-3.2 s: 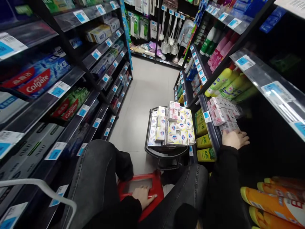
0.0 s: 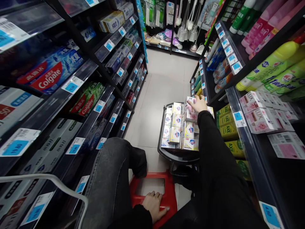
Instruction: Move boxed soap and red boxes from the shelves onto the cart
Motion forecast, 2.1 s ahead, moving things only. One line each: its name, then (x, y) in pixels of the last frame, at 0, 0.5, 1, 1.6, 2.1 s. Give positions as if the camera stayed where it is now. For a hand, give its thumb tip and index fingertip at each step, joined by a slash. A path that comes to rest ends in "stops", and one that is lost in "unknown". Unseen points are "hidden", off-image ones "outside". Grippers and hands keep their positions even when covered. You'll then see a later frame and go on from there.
right hand: (188, 102)/(195, 96) (186, 108)/(192, 99) (187, 107)/(199, 106) (198, 105)/(204, 107) (255, 115)/(259, 114)

